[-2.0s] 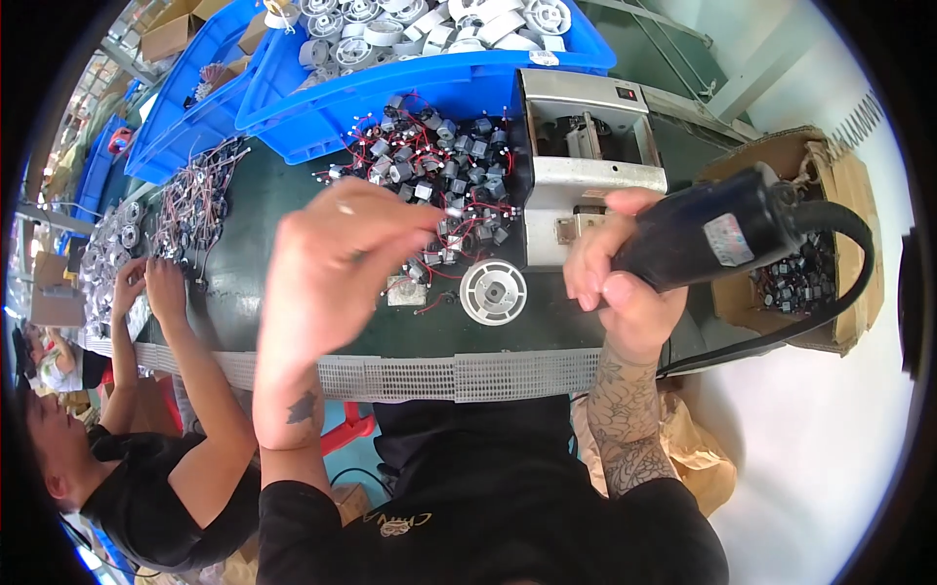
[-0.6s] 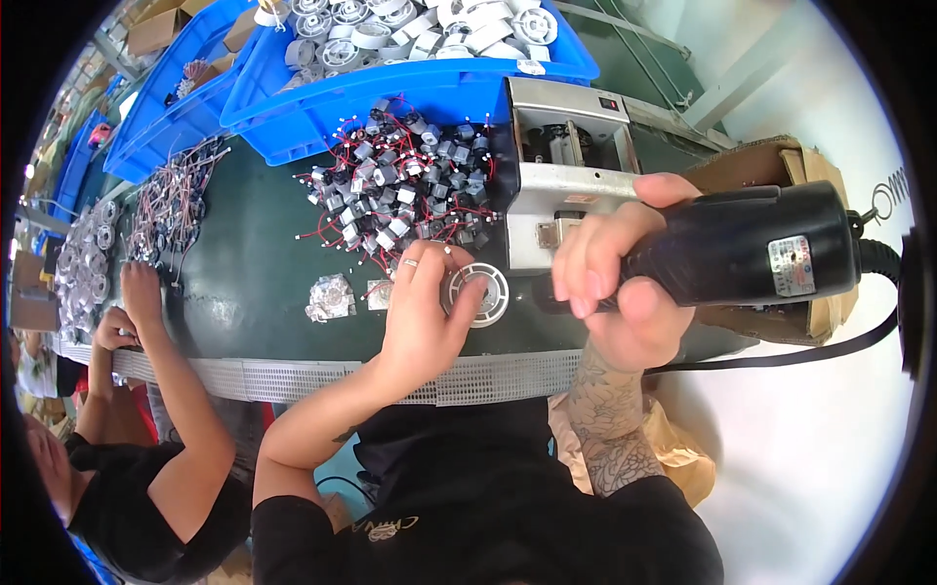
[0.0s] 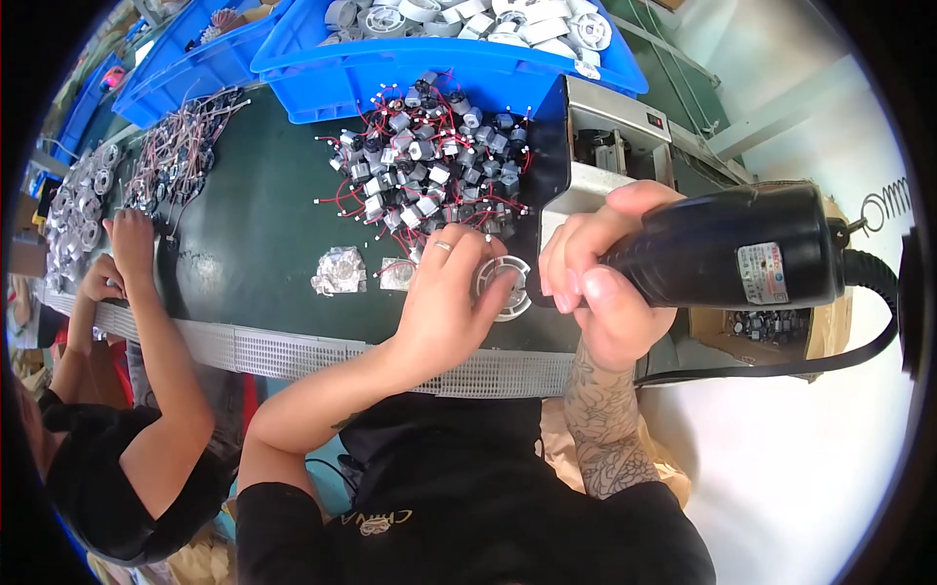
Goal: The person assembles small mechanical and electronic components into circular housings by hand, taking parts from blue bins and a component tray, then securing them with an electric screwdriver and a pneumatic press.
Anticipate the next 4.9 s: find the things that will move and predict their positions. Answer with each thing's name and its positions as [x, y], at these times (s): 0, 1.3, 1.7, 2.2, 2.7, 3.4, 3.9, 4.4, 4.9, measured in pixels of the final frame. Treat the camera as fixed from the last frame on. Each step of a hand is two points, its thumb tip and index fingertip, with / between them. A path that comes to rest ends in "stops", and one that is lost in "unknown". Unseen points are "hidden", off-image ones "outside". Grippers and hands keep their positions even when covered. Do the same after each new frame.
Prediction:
black electric screwdriver: [710, 249] [663, 243] [681, 246] [707, 253] [698, 249] [754, 270] [756, 258] [746, 255] [767, 283]
white circular housing: hidden hidden outside [519, 285] [520, 290] [514, 288] [520, 286] [514, 289] [509, 289]
left hand: [504, 280]/[494, 255] [407, 15]/outside [439, 1]/outside [517, 322]/[506, 252] [435, 145]/[434, 138] [511, 272]/[521, 262] [509, 264]/[523, 255] [502, 272]/[511, 264] [506, 270]/[514, 259]
right hand: [590, 272]/[619, 172] [582, 270]/[601, 194] [590, 271]/[615, 194] [609, 277]/[642, 197] [607, 266]/[638, 195] [683, 268]/[713, 198] [695, 238]/[719, 186] [666, 259]/[696, 192] [689, 316]/[717, 193]

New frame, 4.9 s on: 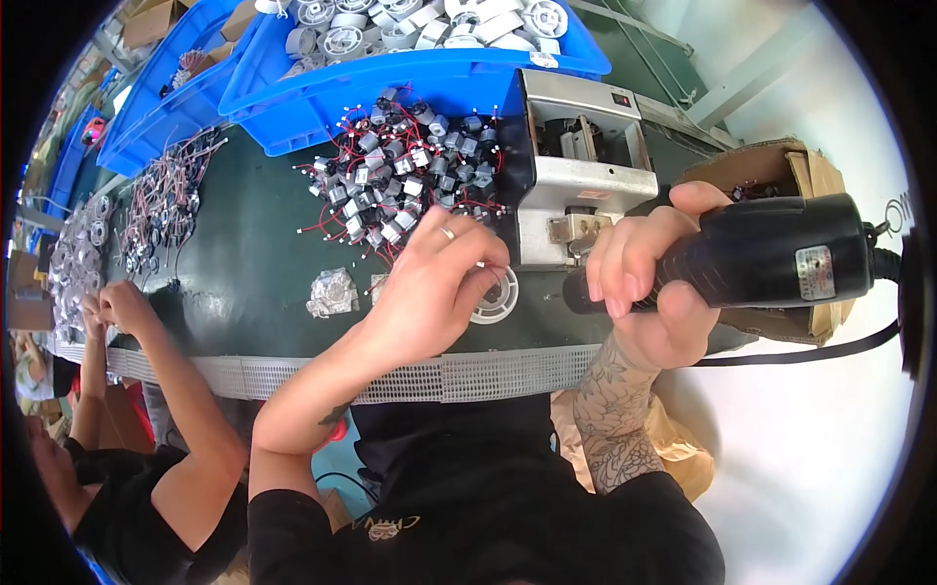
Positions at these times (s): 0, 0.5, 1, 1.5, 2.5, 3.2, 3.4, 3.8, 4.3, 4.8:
black electric screwdriver: [747, 256] [727, 257] [708, 258] [665, 234] [727, 250] [664, 231] [675, 220] [712, 237] [709, 239] [699, 242]
white circular housing: [489, 292] [483, 290] [481, 290] [480, 293] [377, 240] hidden hidden hidden hidden hidden
white circular housing: hidden hidden hidden hidden hidden hidden outside [484, 291] stops
small motor with red wires: [490, 291] [486, 287] [486, 286] [487, 289] [381, 238] hidden hidden hidden hidden hidden
left hand: [489, 272]/[494, 261] [473, 255]/[491, 230] [492, 275]/[486, 258] [493, 280]/[498, 257] [397, 264]/[373, 204] [357, 50]/[364, 23] [379, 7]/outside [490, 319]/[487, 250] [504, 314]/[471, 258] [431, 264]/[384, 218]
right hand: [663, 302]/[682, 166] [669, 313]/[649, 147] [659, 318]/[637, 146] [547, 291]/[569, 152] [686, 282]/[683, 180] [581, 258]/[603, 188] [594, 248]/[616, 178] [622, 262]/[645, 176] [631, 268]/[650, 178] [629, 264]/[647, 184]

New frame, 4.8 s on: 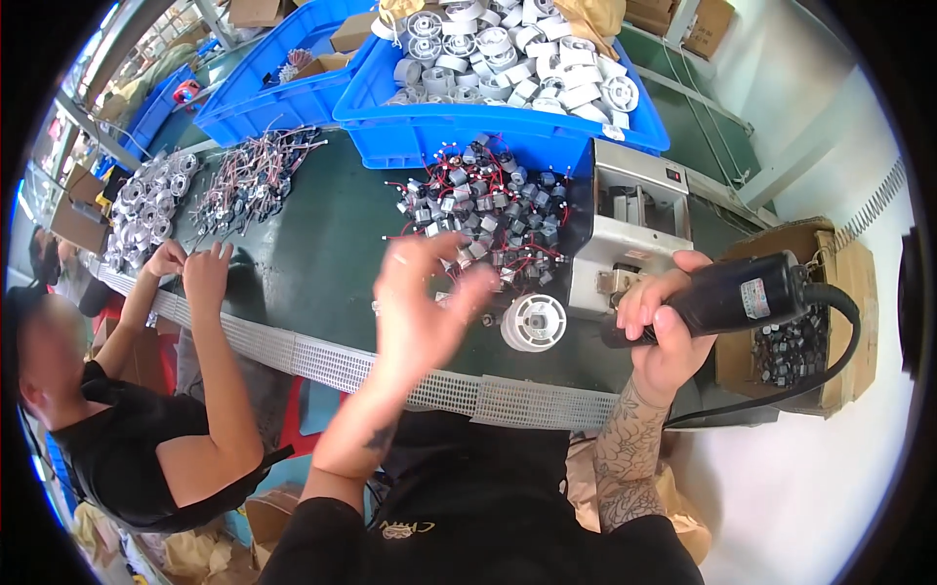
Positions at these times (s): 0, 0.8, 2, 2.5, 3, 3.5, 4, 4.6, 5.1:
black electric screwdriver: [717, 298] [717, 301] [736, 292] [755, 286] [740, 285] [746, 277] [729, 278] [672, 290] [671, 301]
small motor with red wires: hidden [423, 150] [547, 315] [546, 320] [533, 320] [533, 318] [528, 318] [516, 317] [518, 320]
left hand: [492, 289]/[461, 243] [422, 128]/[430, 142] [547, 310]/[529, 281] [539, 315]/[537, 292] [541, 315]/[543, 297] [539, 315]/[541, 296] [545, 316]/[551, 300] stops
right hand: [656, 311]/[680, 246] [661, 311]/[681, 248] [667, 300]/[694, 241] [690, 270]/[722, 232] [671, 283]/[702, 231] [691, 270]/[717, 222] [668, 307]/[684, 233] [620, 318]/[632, 215] [590, 320]/[626, 218]

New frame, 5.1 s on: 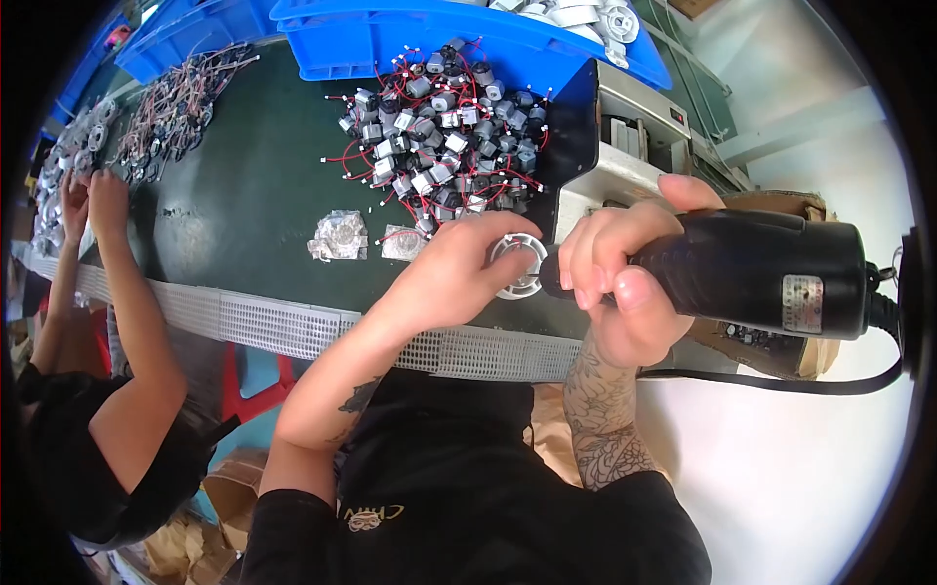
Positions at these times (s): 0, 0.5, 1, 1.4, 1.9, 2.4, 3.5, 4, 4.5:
black electric screwdriver: [732, 269] [730, 263] [781, 290] [717, 265] [684, 239] [726, 273] [773, 288] [758, 262] [785, 283]
white circular housing: [517, 266] [522, 267] [530, 266] [375, 189] [241, 136] [241, 136] hidden hidden hidden
small motor with red wires: [517, 266] [524, 269] [537, 265] [377, 183] [238, 128] hidden hidden hidden hidden
small motor with red wires: hidden hidden hidden hidden hidden hidden [528, 249] [517, 257] [509, 263]
left hand: [529, 261]/[530, 241] [524, 259]/[528, 239] [499, 297]/[496, 208] [279, 79]/[254, 48] [511, 1]/outside [499, 286]/[545, 216] [541, 225]/[532, 210] [542, 247]/[537, 231] [521, 258]/[523, 228]
right hand: [631, 278]/[677, 157] [598, 266]/[650, 172] [751, 313]/[759, 199] [633, 276]/[666, 197] [605, 247]/[635, 183] [641, 283]/[684, 203] [720, 268]/[753, 214] [697, 233]/[735, 193] [729, 301]/[738, 186]

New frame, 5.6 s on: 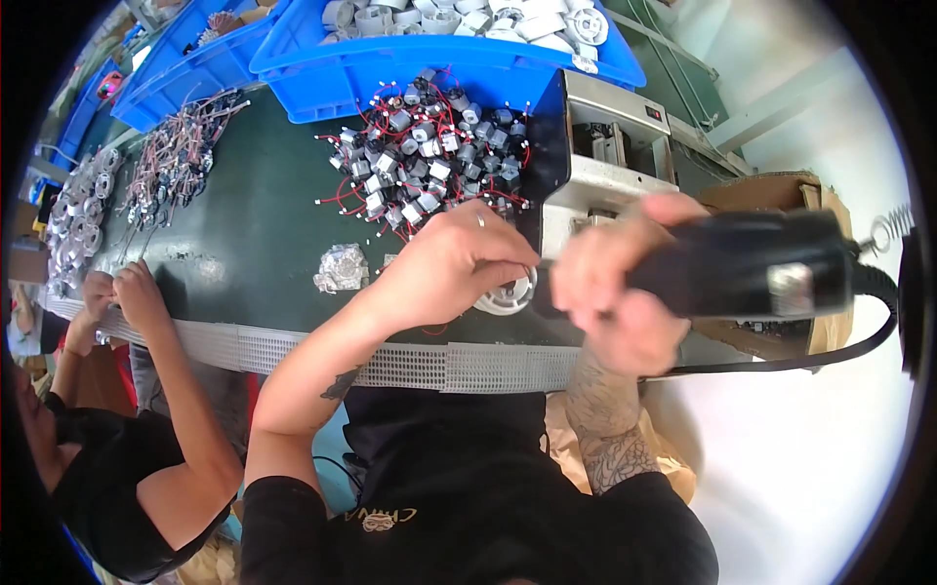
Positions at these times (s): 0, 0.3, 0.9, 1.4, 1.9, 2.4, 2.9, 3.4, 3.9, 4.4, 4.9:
black electric screwdriver: [720, 266] [740, 266] [680, 241] [726, 264] [718, 259] [769, 284] [750, 252] [766, 283] [713, 259] [694, 257] [732, 270]
white circular housing: [505, 284] [332, 163] [226, 130] [226, 130] hidden hidden hidden hidden hidden hidden hidden
white circular housing: hidden hidden hidden [525, 255] [506, 281] [506, 281] [514, 285] [510, 282] [506, 283] [502, 285] [218, 113]
small motor with red wires: [505, 282] [320, 168] hidden hidden hidden hidden hidden hidden hidden hidden hidden
small motor with red wires: [463, 307] [463, 307] [463, 307] [463, 307] [463, 307] [487, 294] [512, 281] [506, 282] [507, 282] [504, 282] hidden
left hand: [517, 271]/[529, 261] [313, 152]/[319, 140] [486, 23]/[452, 13] [493, 272]/[523, 245] [440, 301]/[466, 285] [476, 345]/[487, 328] [508, 273]/[518, 253] [508, 271]/[512, 248] [513, 271]/[516, 248] [512, 273]/[522, 254] [237, 165]/[233, 160]
right hand: [626, 304]/[651, 180] [691, 302]/[699, 198] [592, 269]/[618, 192] [634, 290]/[662, 200] [645, 280]/[658, 195] [702, 274]/[730, 206] [679, 232]/[715, 186] [699, 311]/[704, 179] [589, 284]/[623, 173] [598, 295]/[625, 175] [664, 310]/[678, 203]

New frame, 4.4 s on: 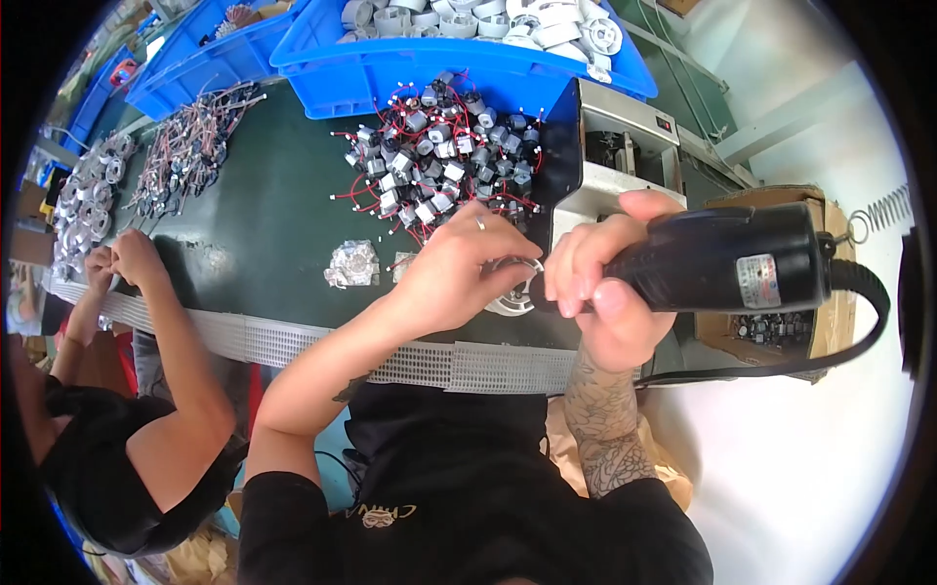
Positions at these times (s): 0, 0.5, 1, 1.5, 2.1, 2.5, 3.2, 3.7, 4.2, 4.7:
black electric screwdriver: [700, 260] [736, 276] [692, 248] [713, 264] [704, 263] [707, 267] [719, 262] [748, 271] [758, 266] [752, 255]
white circular housing: [512, 284] [237, 102] [237, 102] [237, 102] hidden hidden hidden hidden hidden hidden
white circular housing: hidden hidden outside [549, 111] [515, 285] [515, 282] [515, 282] [523, 286] [519, 285] [512, 284]
left hand: [520, 274]/[531, 255] [250, 156]/[247, 151] [570, 7]/outside [549, 83]/[525, 73] [521, 268]/[525, 251] [492, 235]/[464, 223] [496, 202]/[514, 181] [517, 301]/[531, 286] [523, 291]/[527, 272] [526, 279]/[529, 259]
right hand: [608, 295]/[635, 181] [669, 312]/[685, 210] [619, 277]/[635, 200] [635, 290]/[650, 207] [634, 291]/[645, 205] [618, 296]/[644, 211] [641, 283]/[660, 201] [684, 285]/[701, 204] [697, 248]/[726, 193] [677, 262]/[704, 194]

